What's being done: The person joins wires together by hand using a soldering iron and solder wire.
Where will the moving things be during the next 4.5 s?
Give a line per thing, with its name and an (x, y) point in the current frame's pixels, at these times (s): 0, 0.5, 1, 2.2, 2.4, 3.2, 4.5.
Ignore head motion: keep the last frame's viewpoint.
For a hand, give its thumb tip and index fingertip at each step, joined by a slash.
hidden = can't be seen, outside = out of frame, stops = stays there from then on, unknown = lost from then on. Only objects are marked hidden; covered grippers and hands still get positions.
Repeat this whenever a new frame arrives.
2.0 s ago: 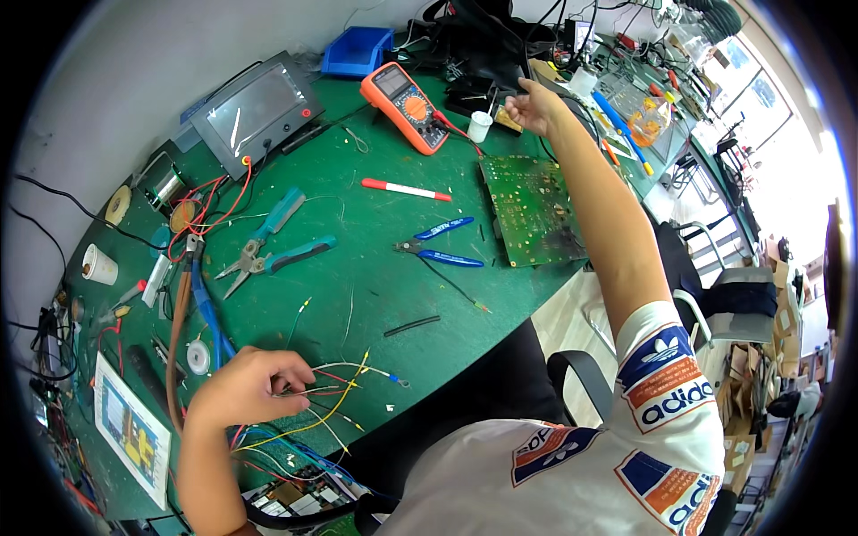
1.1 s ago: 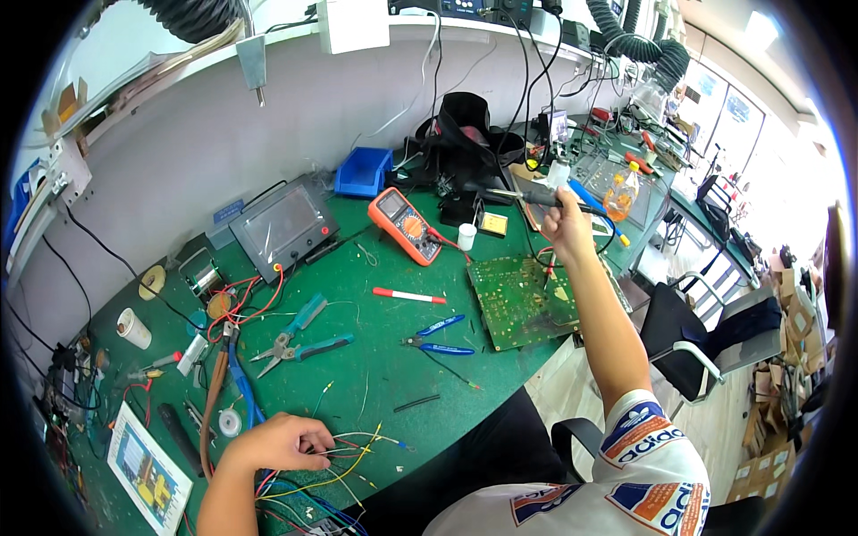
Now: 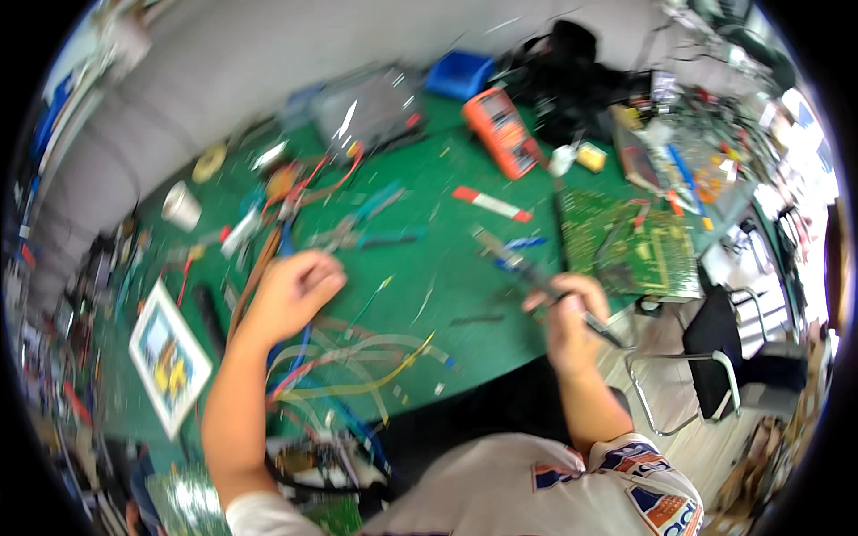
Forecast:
soldering iron with dark handle: (539, 280) (530, 285) (524, 296) (521, 297) (521, 297) (520, 298) (559, 242)
left hand: (337, 282)/(327, 279) (298, 260)/(291, 263) (294, 259)/(286, 264) (290, 253)/(284, 259) unknown
right hand: (565, 302)/(553, 280) (535, 302)/(531, 285) (516, 319)/(524, 298) (513, 318)/(520, 298) unknown

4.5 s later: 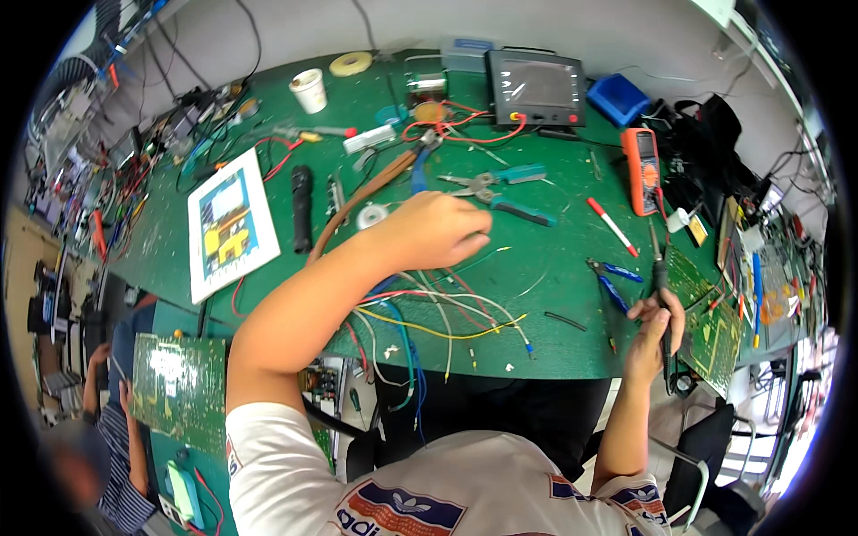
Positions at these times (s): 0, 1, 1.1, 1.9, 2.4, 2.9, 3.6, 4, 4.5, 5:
soldering iron with dark handle: (661, 284) (673, 262) (696, 267) (704, 261) (579, 251) (563, 241) (548, 235) (623, 272) (550, 273) (535, 280)
thin silver solder wire: (531, 285) (531, 285) (531, 285) (531, 285) (531, 285) (507, 279) (493, 277) (502, 241) (496, 239) (488, 234)
left hand: (478, 239)/(474, 231) (441, 207)/(442, 199) (444, 213)/(444, 204) (440, 209)/(438, 203) (442, 211)/(439, 205) (480, 257)/(480, 252) (494, 281)/(500, 274) (470, 273)/(468, 272) (475, 295)/(471, 292) (462, 298)/(458, 293)
right hand: (659, 313)/(656, 291) (667, 295)/(661, 271) (685, 293)/(677, 269) (666, 282)/(682, 289) (576, 294)/(579, 290) (545, 279)/(553, 278) (520, 278)/(534, 270) (576, 296)/(598, 302) (508, 320)/(530, 319) (512, 333)/(529, 329)

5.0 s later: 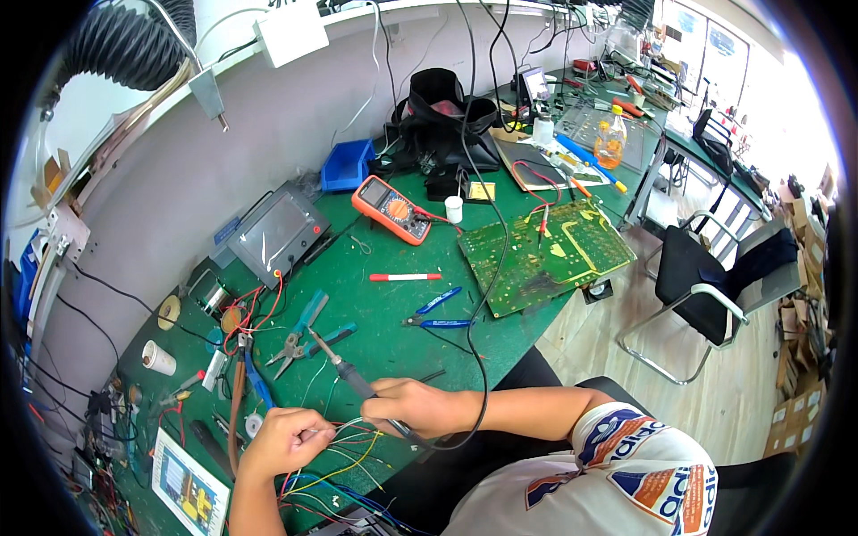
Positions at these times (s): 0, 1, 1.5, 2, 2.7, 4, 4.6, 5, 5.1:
soldering iron with dark handle: (361, 386) (454, 331) (462, 332) (465, 344) (474, 354) (433, 433) stops
thin silver solder wire: (314, 381) (255, 398) (225, 381) (158, 383) (286, 392) (333, 436) stops
left hand: (331, 436)/(326, 435) (229, 381)/(236, 387) (198, 381)/(205, 389) (168, 402)/(173, 400) (257, 410)/(253, 403) (304, 442)/(302, 435) (311, 444)/(309, 435) stops
right hand: (383, 429)/(386, 420) (501, 335)/(456, 321) (502, 321)/(457, 321) (465, 347)/(457, 338) (465, 363)/(470, 345) (435, 448)/(440, 423) stops

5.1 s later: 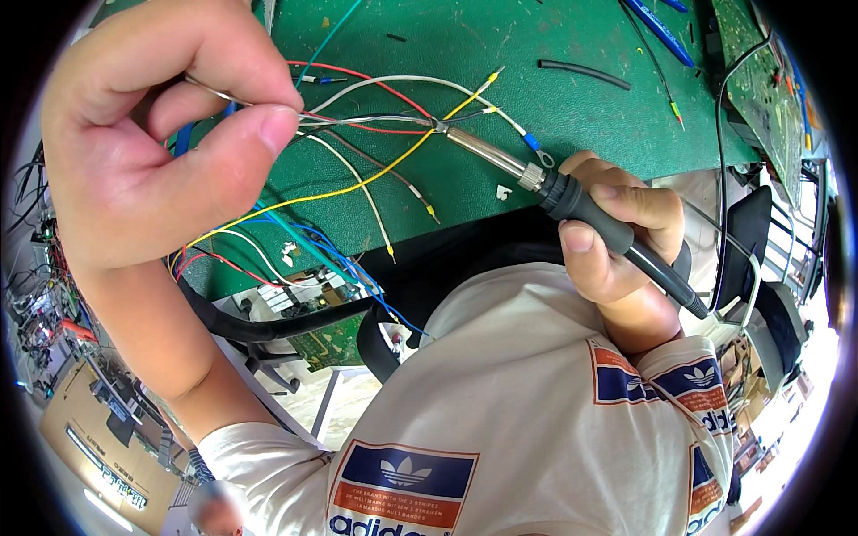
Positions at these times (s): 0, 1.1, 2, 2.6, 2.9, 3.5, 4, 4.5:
thin silver solder wire: (326, 118) (335, 120) (333, 98) (289, 86) (310, 102) (331, 100) stops
left hand: (245, 131)/(251, 103) (273, 134)/(277, 104) (290, 106)/(286, 96) (294, 110)/(291, 102) (294, 113)/(285, 103) (294, 106)/(290, 97) (289, 111)/(285, 99) (274, 115)/(271, 99)

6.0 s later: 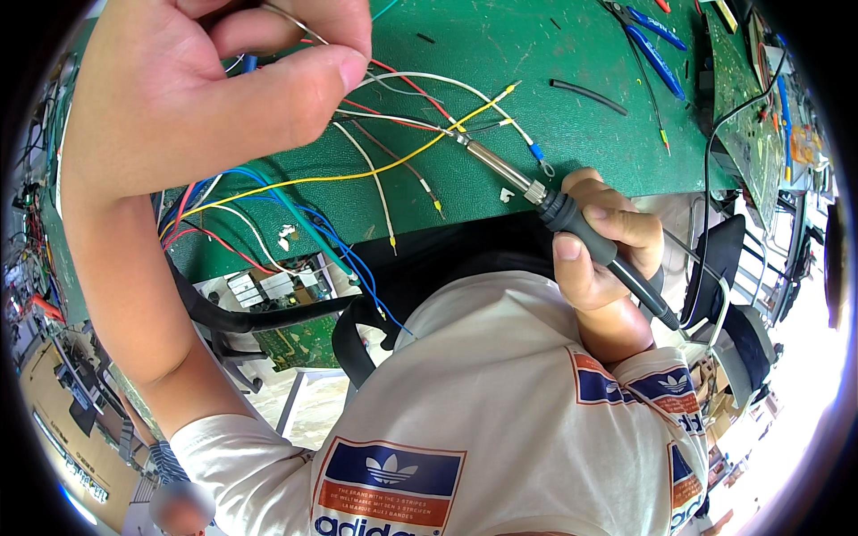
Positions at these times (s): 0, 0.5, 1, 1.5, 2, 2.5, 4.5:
right hand: (546, 245)/(596, 218) (540, 246)/(587, 218) (536, 245)/(582, 221) (535, 247)/(583, 224) (534, 249)/(582, 228) (535, 250)/(582, 230) (551, 237)/(601, 205)

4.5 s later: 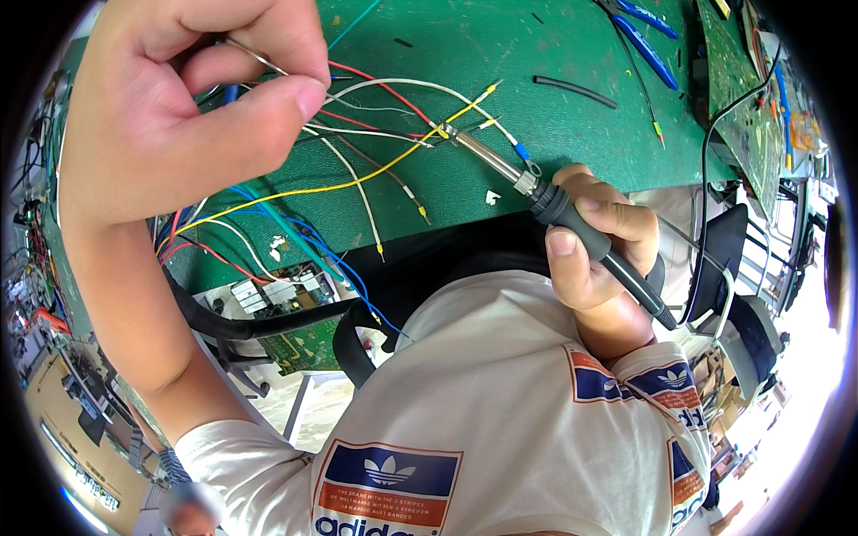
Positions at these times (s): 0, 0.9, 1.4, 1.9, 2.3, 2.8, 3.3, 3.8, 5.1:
soldering iron with dark handle: (560, 214) (633, 170) (625, 165) (626, 168) (625, 168) (624, 169) (617, 176) (550, 203) (627, 45)
thin silver solder wire: (335, 99) (364, 80) (376, 73) (362, 54) (350, 39) (335, 21) (343, 13) hidden hidden
bundle of multicolored wires: (346, 159) (346, 159) (374, 150) (365, 146) (359, 144) (350, 145) (348, 142) (340, 138) (322, 131)
left hand: (263, 105)/(262, 82) (337, 144)/(387, 79) (343, 145)/(346, 120) (328, 136)/(326, 118) (323, 125)/(331, 109) (341, 109)/(333, 99) (346, 88)/(342, 75) (343, 102)/(346, 69) (343, 76)/(348, 59)
right hand: (537, 241)/(588, 207) (609, 205)/(663, 184) (597, 198)/(651, 179) (600, 203)/(656, 184) (603, 205)/(657, 182) (602, 207)/(659, 184) (596, 218)/(655, 192) (519, 242)/(580, 207) (515, 99)/(551, 53)

